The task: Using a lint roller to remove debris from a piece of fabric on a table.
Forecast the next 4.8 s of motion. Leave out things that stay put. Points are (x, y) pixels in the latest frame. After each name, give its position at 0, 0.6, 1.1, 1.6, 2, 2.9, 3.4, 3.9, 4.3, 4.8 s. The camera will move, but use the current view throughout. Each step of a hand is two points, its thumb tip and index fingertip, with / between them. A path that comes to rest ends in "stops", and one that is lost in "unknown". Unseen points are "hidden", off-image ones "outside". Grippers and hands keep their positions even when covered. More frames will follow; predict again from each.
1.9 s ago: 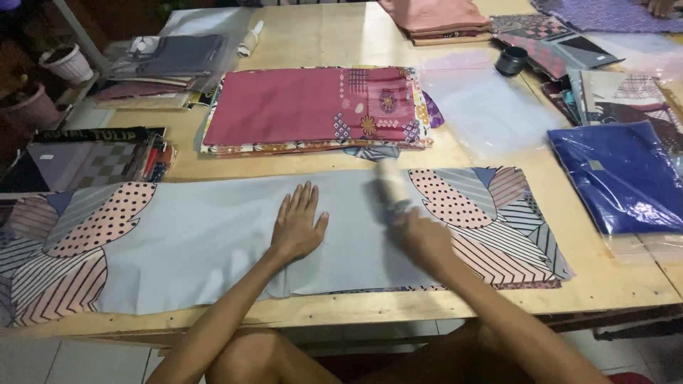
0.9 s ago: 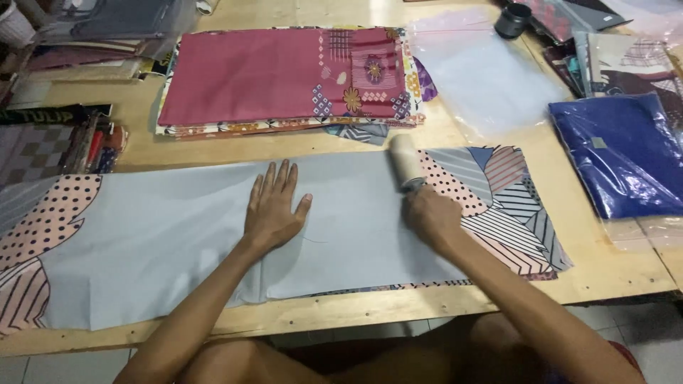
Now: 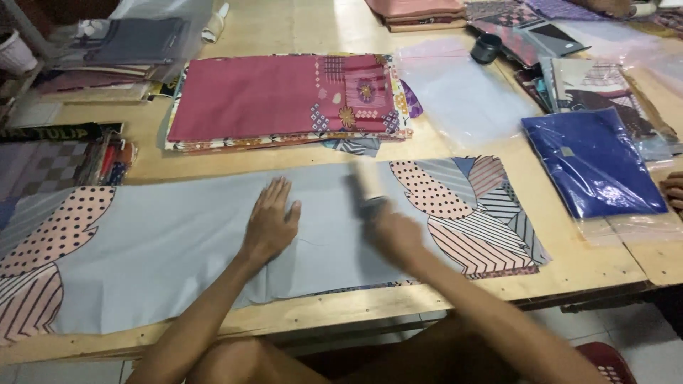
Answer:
beige lint roller: (369, 187) (300, 195) (370, 180) (437, 168) (482, 164) (333, 222) (415, 195) (513, 185) (372, 228) (345, 240)
left hand: (299, 201)/(289, 181) (301, 202)/(284, 181) (313, 214)/(301, 189) (313, 214)/(301, 190) (312, 214)/(300, 189) (335, 269)/(312, 199) (332, 268)/(324, 208) (333, 271)/(325, 211) (331, 268)/(316, 205) (336, 273)/(320, 204)
right hand: (376, 226)/(378, 228) (306, 233)/(317, 243) (377, 211)/(384, 229) (436, 195)/(446, 211) (481, 190)/(492, 206) (341, 257)/(357, 267) (423, 227)/(431, 243) (511, 214)/(528, 231) (383, 274)/(398, 267) (354, 281)/(372, 290)

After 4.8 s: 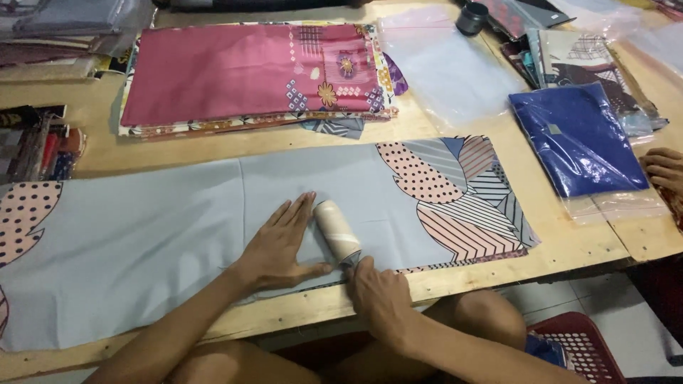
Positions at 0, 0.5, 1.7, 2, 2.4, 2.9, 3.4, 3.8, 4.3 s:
beige lint roller: (337, 233) (408, 209) (364, 240) (399, 226) (431, 213) (492, 196) (521, 192) (520, 189) (381, 215)
left hand: (330, 268)/(310, 196) (332, 270)/(320, 209) (329, 266)/(325, 205) (330, 264)/(330, 208) (334, 265)/(334, 208) (343, 270)/(339, 216) (340, 269)/(340, 213) (339, 270)/(340, 215) (370, 250)/(359, 202)
right hand: (348, 274)/(366, 282) (416, 247)/(433, 256) (376, 279)/(396, 287) (407, 259)/(426, 275) (445, 251)/(465, 260) (502, 230)/(517, 247) (523, 225)/(539, 242) (519, 227)/(530, 244) (396, 255)/(411, 261)

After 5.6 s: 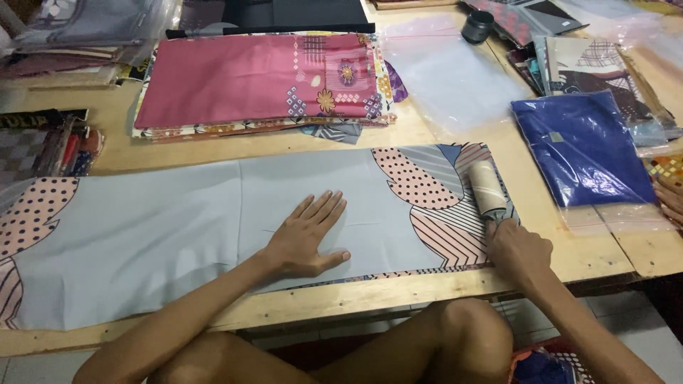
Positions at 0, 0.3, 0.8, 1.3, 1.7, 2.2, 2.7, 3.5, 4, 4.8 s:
beige lint roller: (488, 191) (509, 190) (530, 188) (384, 210) (399, 206) (474, 189) (519, 190) (358, 199) (415, 179) (501, 177)
left hand: (348, 255)/(345, 205) (344, 255)/(343, 202) (341, 257)/(339, 203) (343, 258)/(339, 208) (344, 258)/(340, 207) (345, 257)/(341, 202) (347, 257)/(344, 202) (332, 213)/(313, 177) (333, 214)/(315, 177) (329, 221)/(311, 176)
right hand: (492, 224)/(504, 248) (509, 223)/(522, 244) (527, 219)/(544, 238) (397, 247)/(415, 255) (408, 238)/(423, 254) (481, 223)/(496, 242) (519, 219)/(533, 240) (368, 229)/(384, 243) (417, 210)/(431, 230) (501, 206)/(516, 225)

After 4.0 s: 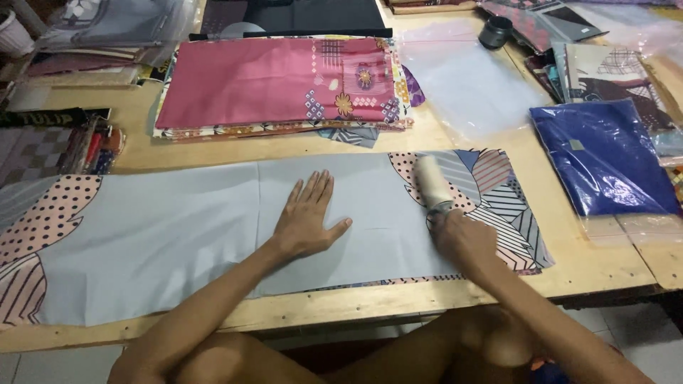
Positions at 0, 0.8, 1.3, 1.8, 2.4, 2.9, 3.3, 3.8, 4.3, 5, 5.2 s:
beige lint roller: (433, 185) (520, 183) (517, 169) (341, 176) (376, 167) (450, 153) (497, 151) (465, 155) (297, 167) (298, 166) (302, 164)
left hand: (351, 219)/(332, 181) (346, 225)/(328, 180) (345, 227)/(327, 182) (325, 201)/(307, 171) (327, 203)/(310, 169) (329, 202)/(311, 169) (328, 203)/(311, 169) (305, 181)/(293, 163) (283, 177)/(282, 161) (283, 185)/(283, 161) (285, 183)/(284, 161)
right hand: (435, 215)/(449, 235) (520, 212)/(535, 233) (516, 201)/(527, 227) (351, 206)/(367, 220) (386, 201)/(396, 211) (452, 181)/(463, 198) (496, 179)/(510, 195) (467, 190)/(479, 203) (309, 196)/(321, 211) (305, 205)/(314, 212) (313, 202)/(318, 209)

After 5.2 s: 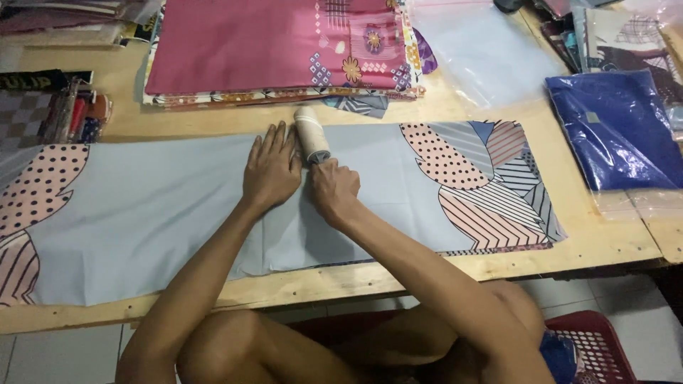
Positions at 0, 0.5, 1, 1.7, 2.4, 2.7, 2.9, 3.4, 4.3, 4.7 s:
beige lint roller: (312, 135) (348, 128) (415, 118) (484, 115) (504, 113) (429, 123) (335, 143) (302, 150) (412, 133) (501, 133)
right hand: (323, 176)/(329, 184) (358, 168)/(363, 179) (419, 151)/(420, 169) (483, 145)/(491, 164) (505, 141)/(519, 154) (432, 161)/(443, 170) (344, 179)/(361, 178) (307, 187)/(318, 194) (412, 165)/(418, 179) (494, 160)/(502, 174)

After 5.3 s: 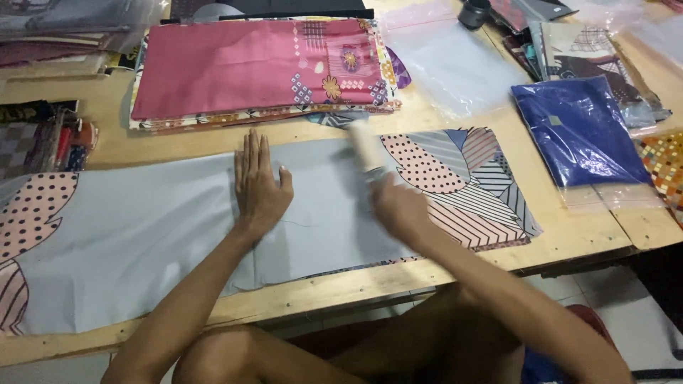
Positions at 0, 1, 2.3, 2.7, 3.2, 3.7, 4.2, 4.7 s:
beige lint roller: (367, 150) (296, 176) (484, 140) (471, 128) (317, 184) (332, 177) (420, 154) (489, 145)
left hand: (283, 168)/(266, 137) (289, 167)/(272, 146) (316, 185)/(301, 160) (316, 185)/(301, 160) (303, 188)/(293, 158) (316, 189)/(299, 163) (320, 190)/(309, 165) (321, 190)/(308, 165)
right hand: (384, 193)/(391, 185) (306, 214)/(316, 223) (484, 166)/(494, 183) (465, 164)/(479, 178) (323, 219)/(339, 225) (340, 206)/(352, 222) (427, 183)/(437, 197) (486, 171)/(504, 182)

